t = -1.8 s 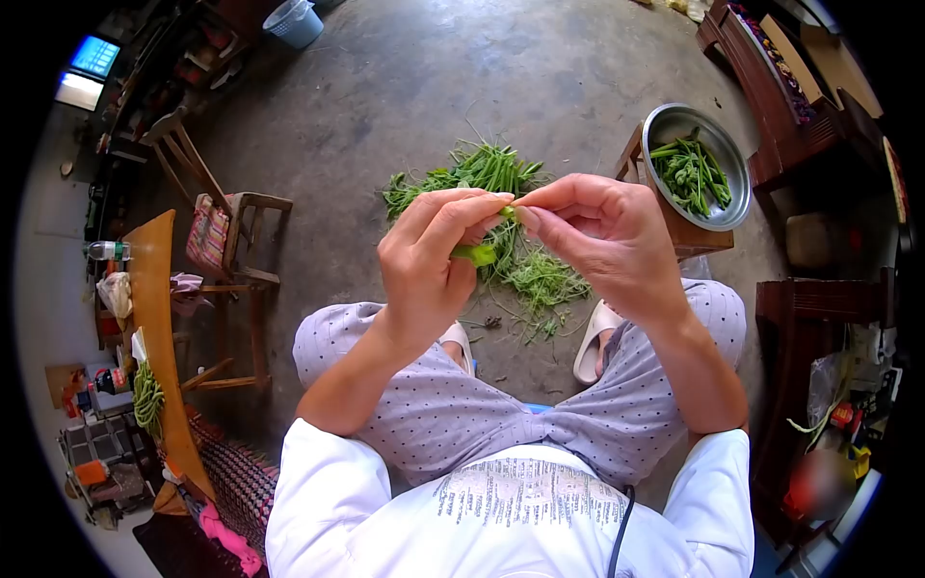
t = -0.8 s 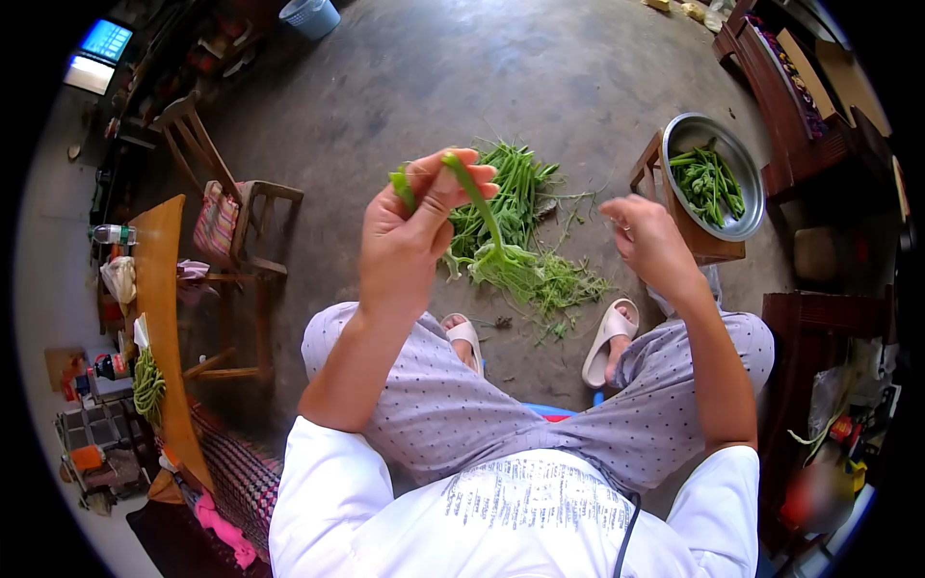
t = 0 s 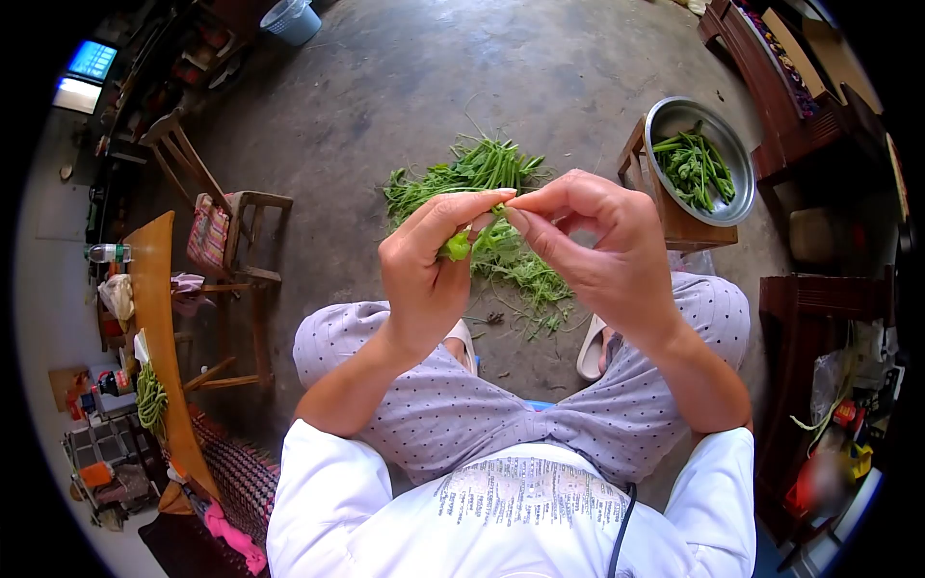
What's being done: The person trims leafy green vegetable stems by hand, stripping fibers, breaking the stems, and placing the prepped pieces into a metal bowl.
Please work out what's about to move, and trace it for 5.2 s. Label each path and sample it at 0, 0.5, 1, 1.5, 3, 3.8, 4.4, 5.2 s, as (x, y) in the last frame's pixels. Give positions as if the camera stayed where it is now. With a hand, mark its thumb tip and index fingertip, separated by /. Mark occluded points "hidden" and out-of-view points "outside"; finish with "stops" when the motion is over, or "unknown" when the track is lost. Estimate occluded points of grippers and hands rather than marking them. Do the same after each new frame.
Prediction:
green stalk with a broad leaf: (497, 231) (502, 241) (506, 249) (516, 242) (502, 197) (518, 220) (486, 230) (709, 223)
long green shoot stem: (457, 247) (451, 238) (441, 222) (431, 217) (353, 208) (474, 254) (411, 200) (443, 182)
left hand: (463, 227)/(499, 191) (480, 222)/(499, 189) (485, 200)/(492, 180) (478, 192)/(483, 175) (393, 165)/(394, 138) (496, 230)/(501, 209) (442, 179)/(461, 170) (437, 139)/(462, 136)
right hand: (519, 220)/(517, 206) (514, 211)/(508, 209) (519, 192)/(510, 198) (524, 188)/(515, 196) (508, 226)/(510, 208) (530, 234)/(530, 224) (534, 207)/(534, 221) (718, 169)/(720, 179)

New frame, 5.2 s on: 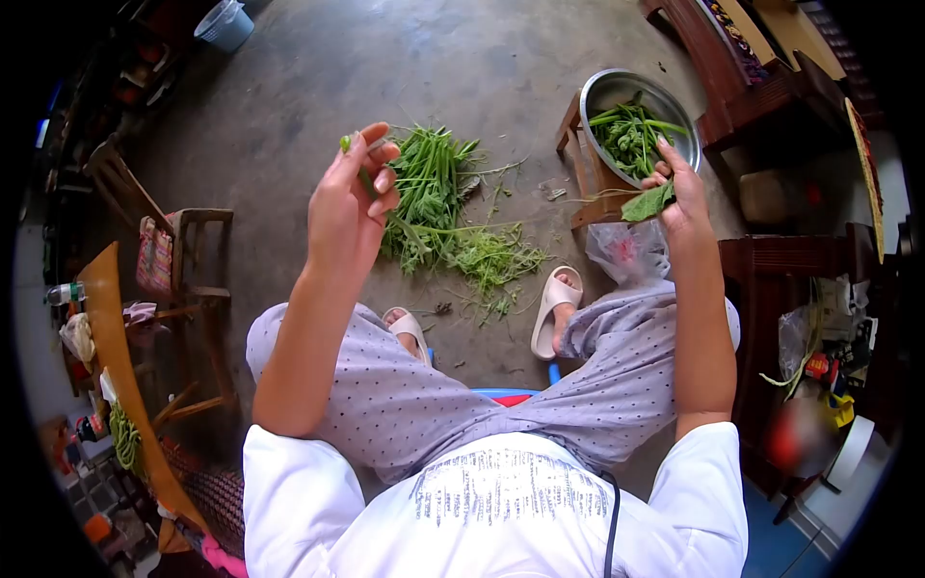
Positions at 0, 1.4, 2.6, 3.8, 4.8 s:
long green shoot stem: (366, 181) (436, 228) (409, 218) (355, 228) (392, 228)
left hand: (356, 137)/(383, 130) (393, 218)/(404, 168) (412, 228)/(399, 200) (287, 209)/(309, 189) (367, 213)/(378, 204)
right hand: (660, 139)/(662, 149) (441, 197)/(431, 192) (426, 216)/(431, 200) (528, 196)/(515, 186) (415, 222)/(401, 207)

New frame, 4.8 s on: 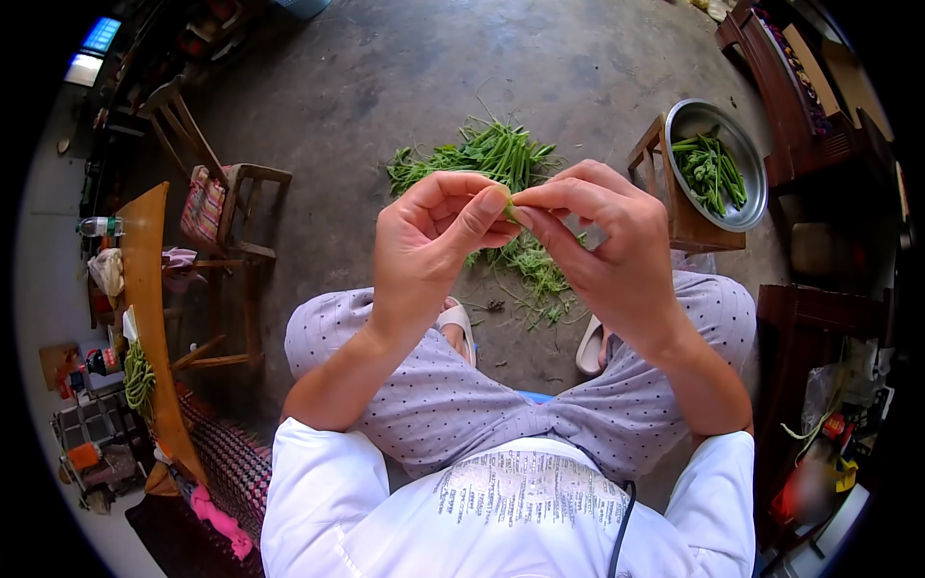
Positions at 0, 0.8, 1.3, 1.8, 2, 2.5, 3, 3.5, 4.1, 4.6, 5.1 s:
long green shoot stem: (510, 212) (516, 212) (496, 196) (522, 209) (531, 217) (528, 207) (531, 211) (533, 213) (542, 207) (525, 203) (526, 205)
left hand: (491, 191)/(496, 185) (496, 195)/(504, 191) (423, 169)/(445, 157) (496, 192)/(504, 187) (503, 195)/(510, 191) (499, 195)/(509, 181) (510, 209)/(522, 193) (507, 205)/(519, 192) (511, 205)/(500, 165) (515, 210)/(500, 180) (515, 212)/(497, 181)
right hand: (536, 211)/(526, 193) (530, 219)/(542, 210) (610, 210)/(612, 199) (548, 221)/(546, 195) (560, 216)/(556, 199) (566, 220)/(561, 199) (559, 226)/(559, 207) (562, 223)/(566, 207) (572, 207)/(573, 192) (557, 217)/(555, 195) (556, 222)/(561, 208)

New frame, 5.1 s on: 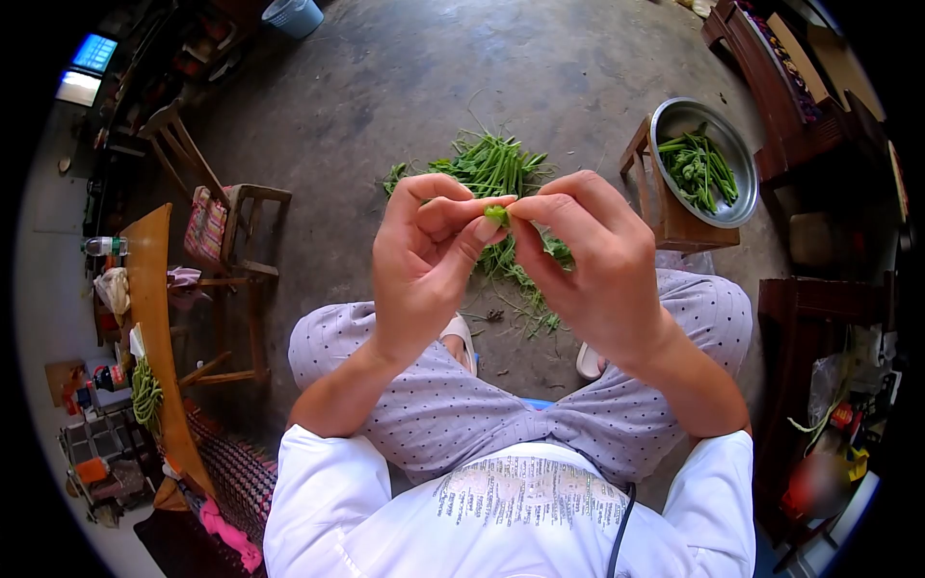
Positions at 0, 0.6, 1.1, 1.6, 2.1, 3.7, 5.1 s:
long green shoot stem: (497, 215) (491, 199) (459, 185) (424, 198) (471, 207) (470, 208) (453, 216)
left hand: (488, 223)/(469, 195) (434, 188)/(415, 162) (394, 175)/(377, 153) (359, 180)/(342, 158) (417, 189)/(410, 157) (479, 226)/(472, 189) (413, 203)/(428, 161)
right hand: (526, 229)/(529, 216) (549, 202)/(541, 191) (526, 231)/(525, 222) (559, 238)/(563, 233) (502, 253)/(508, 236) (523, 248)/(519, 237) (572, 223)/(548, 201)

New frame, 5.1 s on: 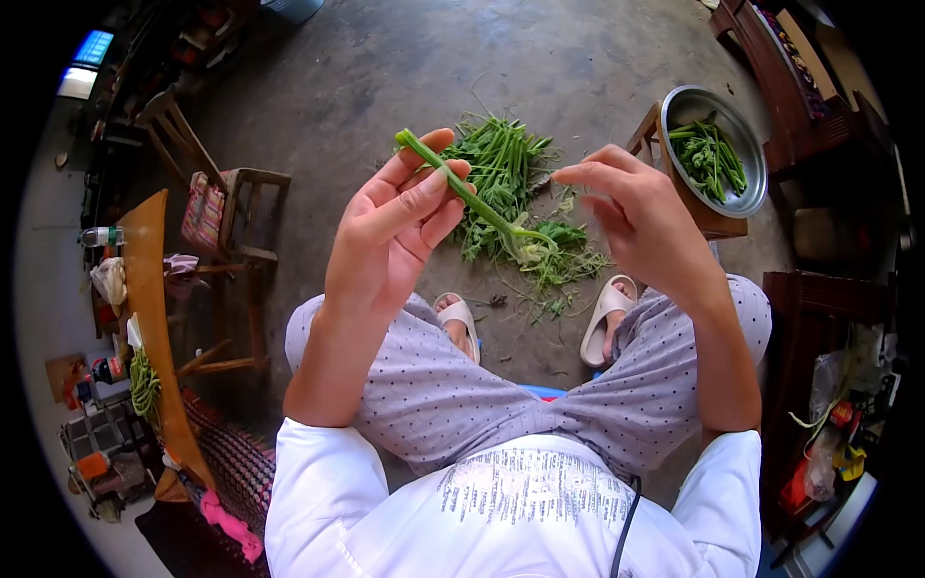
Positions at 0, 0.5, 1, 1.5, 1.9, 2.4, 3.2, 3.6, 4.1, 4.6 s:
long green shoot stem: (465, 192) (491, 171) (458, 162) (464, 165) (515, 182) (526, 195) (521, 192) (521, 195) (497, 211) (504, 222)
small leafy shoot tip: hidden hidden hidden hidden hidden (571, 216) (568, 198) (564, 201) (554, 204) (545, 206)
left hand: (422, 178)/(438, 134) (445, 161)/(467, 138) (483, 184)/(470, 156) (484, 190)/(482, 149) (496, 211)/(492, 188) (507, 203)/(513, 186) (508, 196)/(513, 179) (511, 201)/(508, 183) (484, 179)/(507, 163) (458, 162)/(496, 156)
right hand: (590, 204)/(566, 179) (532, 214)/(515, 220) (546, 194)/(534, 201) (531, 215)/(521, 209) (557, 207)/(557, 187) (552, 216)/(562, 201) (550, 209)/(557, 184) (544, 214)/(549, 188) (527, 196)/(519, 190) (515, 212)/(523, 196)

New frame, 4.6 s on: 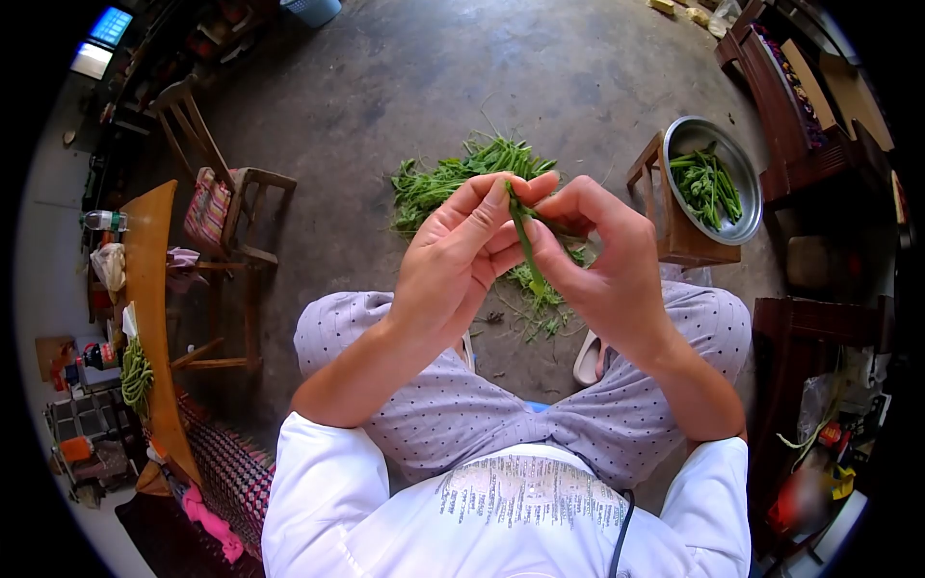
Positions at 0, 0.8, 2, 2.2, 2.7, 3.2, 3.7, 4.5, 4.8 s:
long green shoot stem: (525, 240) (520, 228) (530, 243) (523, 234) (466, 202) (514, 162) hidden hidden hidden
small leafy shoot tip: (561, 228) (564, 231) (573, 245) (574, 248) (561, 274) (584, 294) (639, 215) (570, 211) (557, 221)
left hand: (488, 184)/(521, 181) (495, 199)/(518, 161) (510, 205)/(523, 196) (492, 188)/(510, 186) (414, 153)/(442, 147) (476, 103)/(497, 95) (644, 157)/(631, 140) (558, 222)/(557, 210) (542, 232)/(542, 220)
right hand: (535, 232)/(542, 218) (542, 231)/(551, 215) (541, 228)/(555, 220) (535, 237)/(550, 225) (548, 278)/(562, 261) (587, 304)/(588, 293) (644, 231)/(645, 218) (580, 223)/(572, 199) (570, 231)/(561, 208)

